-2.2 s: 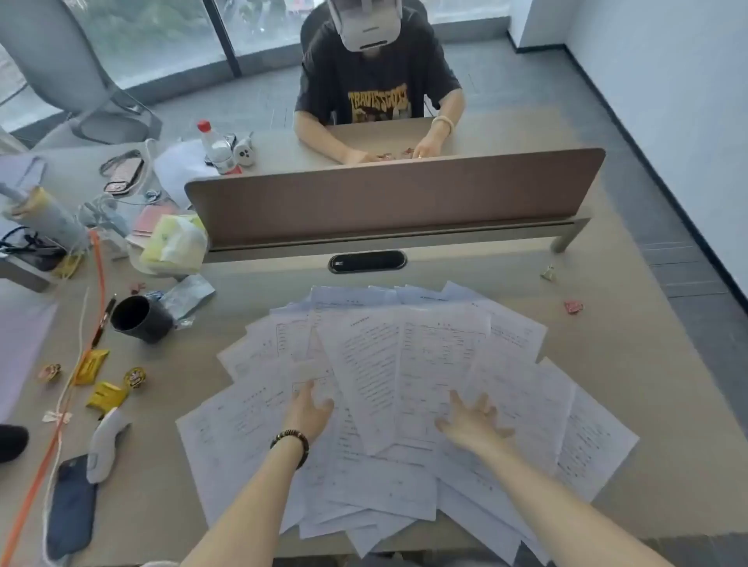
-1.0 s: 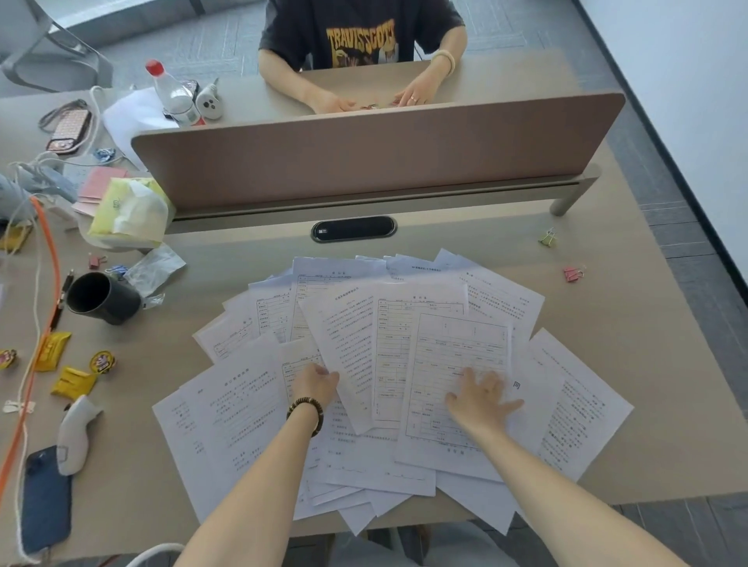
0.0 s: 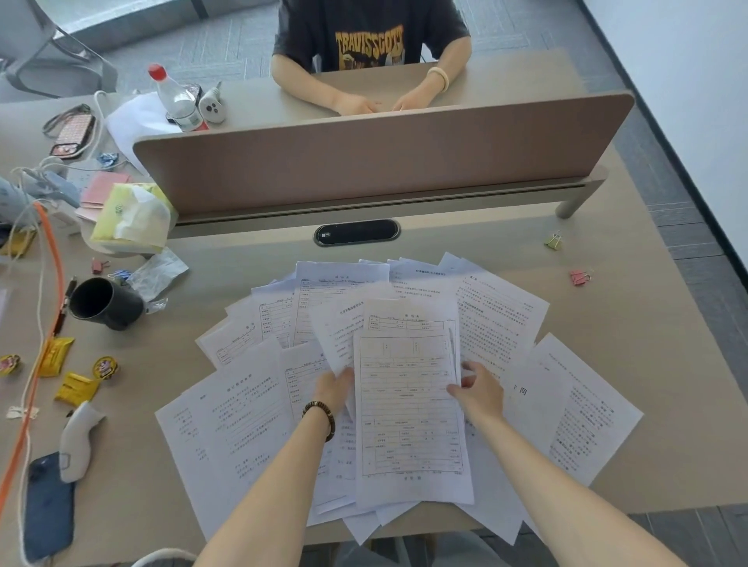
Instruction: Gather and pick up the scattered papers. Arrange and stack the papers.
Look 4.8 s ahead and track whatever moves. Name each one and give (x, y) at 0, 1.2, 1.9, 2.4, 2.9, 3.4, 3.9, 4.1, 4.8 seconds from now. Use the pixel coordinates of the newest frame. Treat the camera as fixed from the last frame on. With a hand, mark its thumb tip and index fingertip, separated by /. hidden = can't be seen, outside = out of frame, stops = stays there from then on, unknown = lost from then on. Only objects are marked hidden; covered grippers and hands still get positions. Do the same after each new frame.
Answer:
stack of printed papers: (407, 401) (394, 391) (395, 384) (394, 375) (400, 373) (387, 400) (387, 373) (385, 377) (377, 406)
left hand: (351, 371)/(358, 379) (358, 364)/(359, 372) (359, 381)/(360, 363) (364, 390)/(371, 372) (364, 416)/(362, 423) (365, 447)/(360, 431) (357, 425)/(358, 408) (357, 426)/(361, 416) (352, 431)/(351, 415)
right hand: (448, 387)/(462, 366) (444, 383)/(438, 390) (440, 370)/(442, 367) (435, 362)/(434, 356) (454, 410)/(448, 411) (433, 442)/(436, 410) (422, 404)/(429, 379) (433, 401)/(446, 390) (421, 424)/(439, 403)

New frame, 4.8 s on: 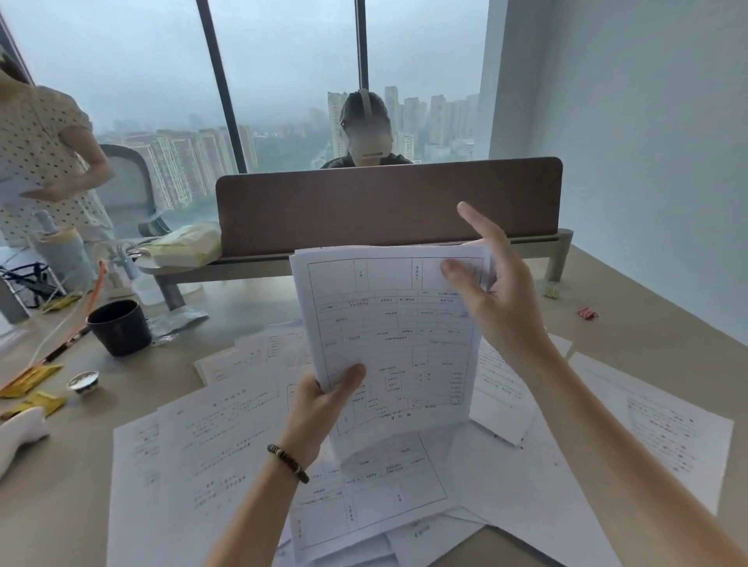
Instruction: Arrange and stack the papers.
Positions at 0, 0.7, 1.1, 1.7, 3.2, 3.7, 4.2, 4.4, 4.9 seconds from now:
stack of printed papers: (394, 345) (388, 378) (387, 415) (401, 400) (414, 404) stops
bunch of printed text sheets: (505, 392) (505, 392) (526, 391) (495, 379) (525, 397) (539, 389) (558, 404) (560, 403) (605, 351)
left hand: (365, 368)/(364, 357) (346, 373)/(353, 382) (347, 399)/(353, 411) (362, 388)/(372, 395) (374, 393)/(382, 403) stops
right hand: (441, 259)/(454, 211) (482, 350)/(498, 359) (491, 403)/(508, 378) (505, 404)/(518, 370) (558, 401)/(566, 411) (569, 393)/(566, 391) (591, 421)/(601, 419) (593, 418)/(596, 415) (592, 311)/(589, 307)

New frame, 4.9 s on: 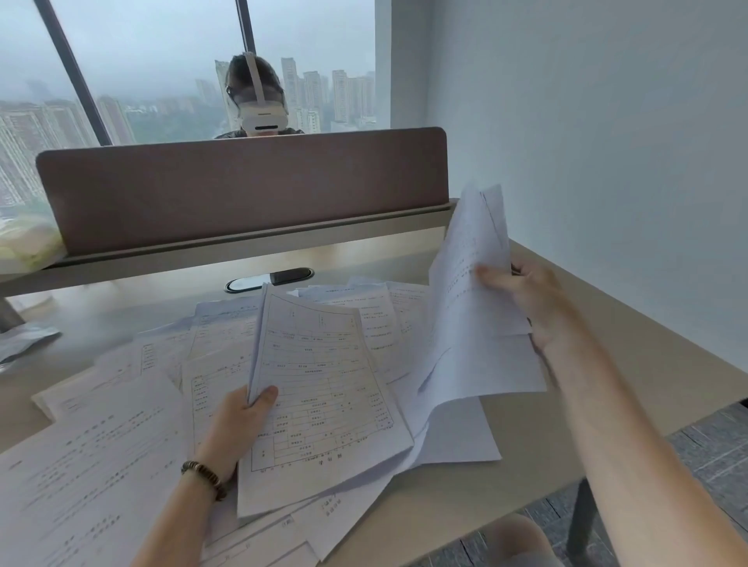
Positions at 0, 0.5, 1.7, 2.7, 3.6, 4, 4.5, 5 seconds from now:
stack of printed papers: (320, 392) (303, 396) (306, 396) (330, 392) (295, 329) (292, 326) (287, 333) (270, 399)
bunch of printed text sheets: (473, 310) (411, 353) (424, 355) (334, 369) hidden hidden hidden hidden
left hand: (275, 388)/(284, 396) (270, 388)/(281, 391) (270, 389)/(282, 394) (273, 380)/(282, 368) (254, 363)/(260, 348) (259, 363)/(258, 347) (252, 373)/(255, 360) (219, 407)/(230, 415)
right hand: (472, 272)/(471, 269) (445, 337)/(444, 339) (427, 299)/(424, 307) (385, 348)/(372, 344) (345, 335)/(352, 303) (354, 336)/(357, 314) (357, 352)/(351, 343) (392, 378)/(402, 358)

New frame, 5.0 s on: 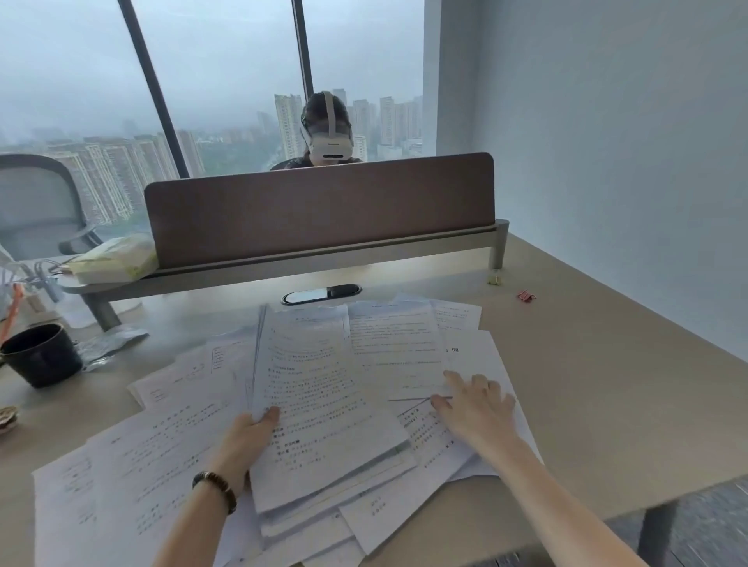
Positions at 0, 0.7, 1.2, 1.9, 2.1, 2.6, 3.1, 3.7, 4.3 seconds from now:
stack of printed papers: (321, 403) (324, 403) (326, 403) (327, 402) (328, 403) (326, 401) (326, 403) (319, 402) (289, 399)
bunch of printed contract pages: (400, 351) (395, 352) (398, 355) (411, 369) (409, 371) (430, 350) (425, 373) (440, 342) (400, 361)
left hand: (278, 405)/(286, 415) (281, 406)/(289, 424) (284, 405)/(283, 430) (282, 404)/(287, 427) (282, 404)/(288, 427) (283, 405)/(288, 422) (285, 405)/(289, 427) (283, 406)/(292, 421) (280, 405)/(289, 417)
right hand: (436, 392)/(446, 373) (428, 374)/(429, 374) (422, 364)/(432, 368) (443, 380)/(452, 394) (433, 380)/(436, 387) (460, 378)/(464, 366) (457, 388)/(455, 386) (452, 315)/(448, 320) (449, 322)/(438, 307)

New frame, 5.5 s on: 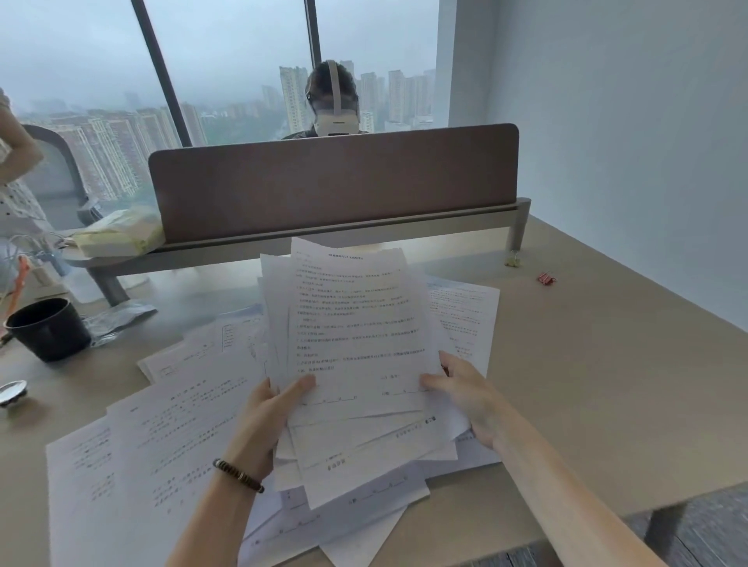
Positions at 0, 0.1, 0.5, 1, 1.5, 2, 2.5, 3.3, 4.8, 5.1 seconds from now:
stack of printed papers: (351, 368) (351, 362) (357, 288) (373, 323) (375, 312) (369, 321) (348, 355) (340, 391) (343, 391) (345, 386)
bunch of densely printed pages: (465, 339) (465, 339) (465, 339) (465, 339) (465, 339) (465, 339) (465, 339) (465, 339) (453, 367) (454, 358)
left hand: (312, 380)/(317, 370) (314, 377)/(318, 366) (312, 353)/(318, 344) (330, 351)/(330, 336) (337, 343)/(334, 327) (346, 357)/(344, 348) (305, 360)/(316, 363) (296, 389)/(300, 410) (298, 389)/(295, 410) (294, 388)/(288, 411)
right hand: (418, 377)/(406, 361) (417, 381)/(409, 358) (433, 352)/(430, 324) (438, 318)/(443, 290) (433, 301)/(438, 278) (425, 340)/(427, 324) (427, 346)/(417, 345) (416, 379)/(444, 342) (455, 351)/(454, 350) (448, 327)/(450, 324)

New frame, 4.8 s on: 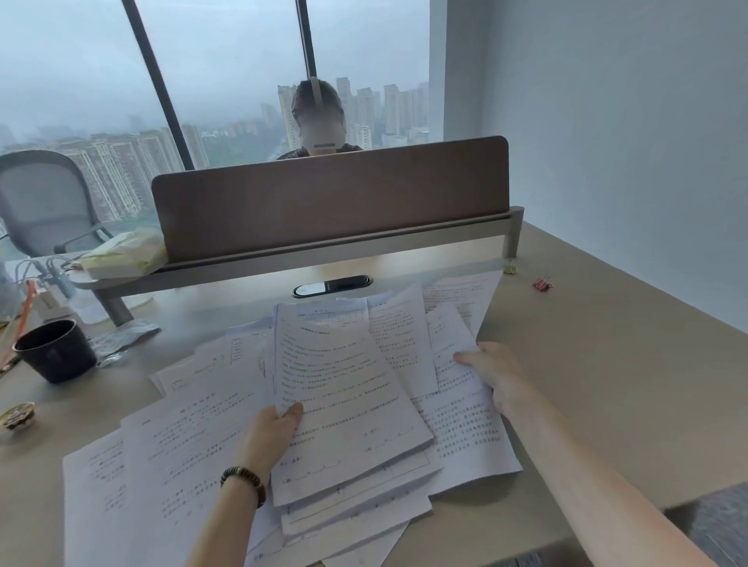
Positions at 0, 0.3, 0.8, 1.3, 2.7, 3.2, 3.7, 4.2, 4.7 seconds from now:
stack of printed papers: (344, 403) (346, 399) (318, 400) (314, 399) (328, 400) (312, 391) (379, 385) (380, 324) (377, 324)
bunch of densely printed pages: (450, 376) (449, 367) (427, 323) (401, 378) (433, 359) (427, 348) (404, 382) hidden hidden
left hand: (299, 402)/(297, 424) (295, 402)/(290, 425) (296, 405)/(289, 426) (298, 403)/(294, 427) (298, 403)/(300, 422) (300, 396)/(304, 422) (328, 371)/(343, 367) (333, 364)/(345, 352) (343, 363)/(348, 353)
right hand: (452, 360)/(452, 359) (444, 337)/(446, 333) (464, 266)/(458, 260) (436, 347)/(432, 355) (463, 320)/(456, 325) (459, 281)/(449, 250) (442, 347)/(438, 343) (439, 335)/(431, 316) (431, 323)/(434, 294)

